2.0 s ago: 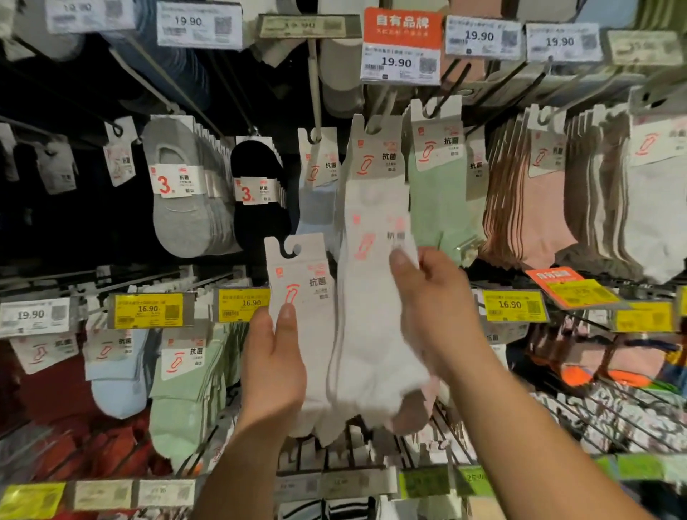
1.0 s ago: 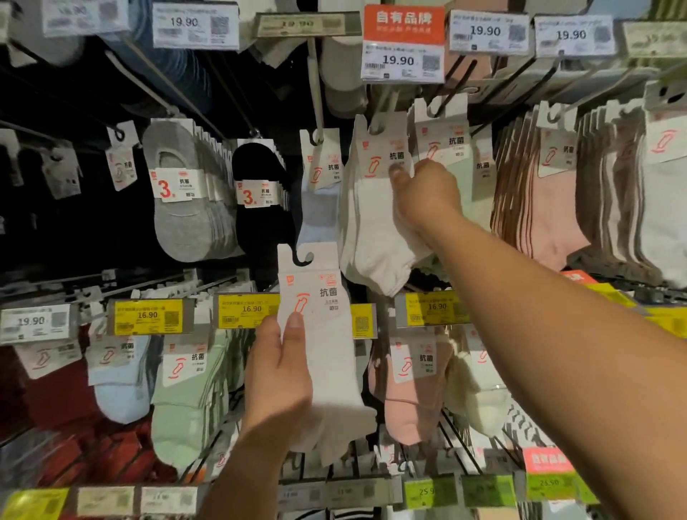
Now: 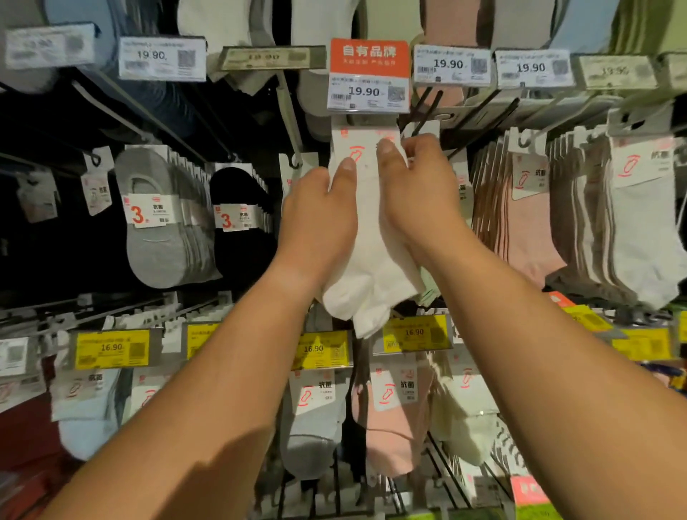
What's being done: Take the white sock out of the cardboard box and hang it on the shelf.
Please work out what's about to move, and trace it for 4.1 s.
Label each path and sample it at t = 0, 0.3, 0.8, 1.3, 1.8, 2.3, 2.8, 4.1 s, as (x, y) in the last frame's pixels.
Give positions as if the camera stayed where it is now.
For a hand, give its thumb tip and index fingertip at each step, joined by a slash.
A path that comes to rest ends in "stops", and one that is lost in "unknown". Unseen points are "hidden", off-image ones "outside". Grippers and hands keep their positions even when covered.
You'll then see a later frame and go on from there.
white sock pair with card tag: (369, 223) (365, 229) (352, 233) (352, 230) (355, 233) (349, 235) (355, 233) (355, 233)
left hand: (346, 156)/(337, 202) (342, 175)/(346, 206) (361, 206)/(335, 211) (360, 260)/(345, 242) (355, 247)/(362, 231) (329, 199)/(341, 201) (314, 171)/(349, 190) (338, 183)/(358, 203)
right hand: (389, 136)/(393, 145) (381, 157)/(388, 162) (364, 221)/(373, 226) (358, 254)/(374, 243) (359, 237)/(343, 232) (368, 190)/(341, 203) (422, 211)/(406, 231) (423, 198)/(417, 207)

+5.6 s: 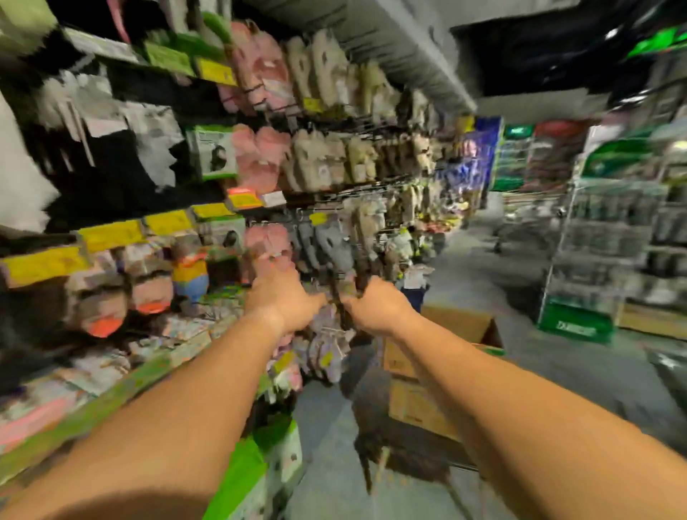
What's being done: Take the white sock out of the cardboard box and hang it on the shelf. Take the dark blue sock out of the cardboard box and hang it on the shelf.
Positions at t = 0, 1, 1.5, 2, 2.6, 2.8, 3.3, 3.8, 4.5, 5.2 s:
dark blue sock pair with card tag: hidden (409, 292) (408, 304) (406, 298) (408, 283) (401, 272) (351, 290) (244, 470) hidden hidden
left hand: (333, 295)/(298, 286) (403, 292)/(387, 289) (410, 298)/(403, 301) (410, 292)/(405, 295) (409, 276)/(408, 273) (402, 260)/(396, 259) (346, 275)/(337, 273) (220, 429)/(191, 458) unknown
right hand: (345, 294)/(372, 293) (416, 297)/(426, 303) (410, 297)/(413, 301) (409, 296)/(409, 295) (410, 272)/(413, 271) (404, 259)/(404, 257) (349, 271)/(344, 274) (215, 427)/(200, 434) unknown

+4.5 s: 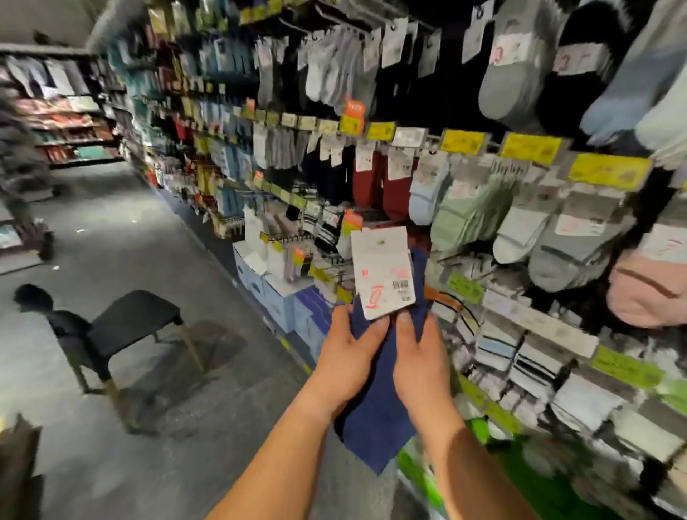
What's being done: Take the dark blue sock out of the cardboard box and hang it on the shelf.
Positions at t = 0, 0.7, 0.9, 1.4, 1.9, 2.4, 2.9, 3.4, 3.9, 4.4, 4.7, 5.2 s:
dark blue sock pair with card tag: (383, 354) (326, 208) (322, 192) (299, 159) (291, 135) (345, 68) (364, 60) (372, 64) (399, 73) (404, 73) (401, 73) (339, 56)
dark blue sock pair with card tag: hidden hidden hidden (318, 156) (310, 139) (324, 126) (329, 128) stops
left hand: (382, 315)/(370, 309) (341, 200)/(345, 186) (340, 189)/(344, 180) (322, 148)/(327, 139) (312, 126)/(314, 117) (321, 114)/(323, 103) (326, 116)/(328, 107) (324, 120)/(332, 113) (321, 117)/(328, 111) (323, 126)/(327, 116) stops
right hand: (402, 306)/(403, 300) (347, 195)/(353, 195) (336, 175)/(342, 185) (312, 137)/(325, 132) (315, 125)/(318, 118) (359, 34)/(364, 37) (380, 19)/(381, 26) (383, 35)/(390, 38) (411, 49)/(423, 49) (417, 63)/(427, 61) (412, 67)/(427, 62) (363, 74)/(376, 63)

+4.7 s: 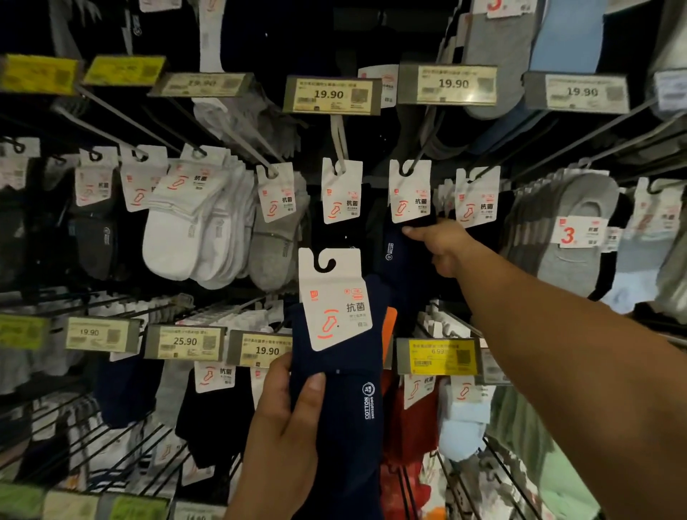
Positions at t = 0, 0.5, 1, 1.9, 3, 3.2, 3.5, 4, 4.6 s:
dark blue sock pair with card tag: (404, 244) (419, 243) (419, 243) (419, 243) (419, 243) (419, 243) (419, 243) hidden hidden
dark blue sock pair with card tag: (341, 388) (362, 400) (407, 408) (402, 414) (435, 209) (441, 207) (440, 209) (412, 235) (425, 223)
dark blue sock pair with card tag: hidden hidden (359, 418) (342, 419) (338, 406) (331, 404) (328, 402) (335, 394) (401, 354)
left hand: (317, 368)/(316, 346) (344, 382)/(341, 353) (351, 364)/(364, 342) (330, 349)/(343, 334) (310, 344)/(321, 327) (302, 348)/(310, 332) (302, 347)/(311, 333) (307, 336)/(320, 324) (377, 278)/(391, 273)
right hand: (400, 233)/(408, 224) (441, 272)/(452, 250) (403, 353)/(407, 334) (407, 344)/(399, 330) (437, 158)/(433, 160) (447, 157)/(441, 158) (442, 157)/(439, 160) (414, 190)/(422, 205) (414, 257)/(403, 276)

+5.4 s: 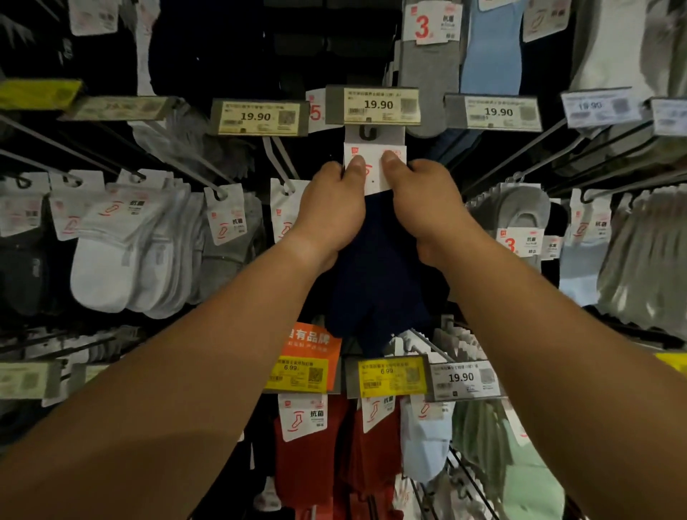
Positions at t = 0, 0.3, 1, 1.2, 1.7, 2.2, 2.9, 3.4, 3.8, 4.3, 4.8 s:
dark blue sock pair with card tag: (375, 241) (372, 254) (359, 261) (360, 262) (359, 256) stops
left hand: (355, 152)/(363, 177) (350, 177)/(357, 202) (341, 273)/(338, 277) (339, 274)/(331, 279) (489, 327)/(466, 321) unknown
right hand: (387, 150)/(381, 177) (378, 177)/(371, 198) (374, 281)/(381, 282) (367, 285)/(383, 283) (516, 362)/(546, 373) unknown

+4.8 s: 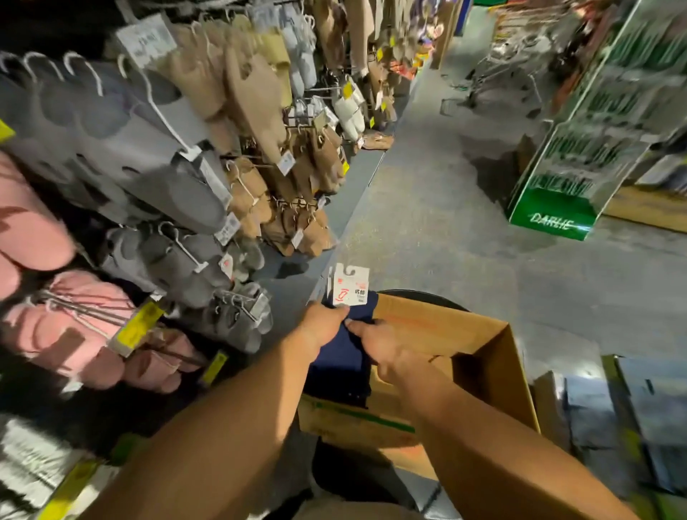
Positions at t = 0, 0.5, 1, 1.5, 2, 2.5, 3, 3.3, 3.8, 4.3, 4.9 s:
bunch of dark blue socks: (345, 338) (345, 336) (350, 325) (281, 321) outside hidden hidden hidden hidden hidden hidden
left hand: (352, 308)/(339, 316) (352, 311)/(334, 313) (354, 299)/(350, 295) (256, 288)/(242, 280) outside unknown
right hand: (346, 325)/(347, 330) (344, 321)/(345, 316) (349, 306)/(355, 301) (274, 279)/(280, 270) outside unknown

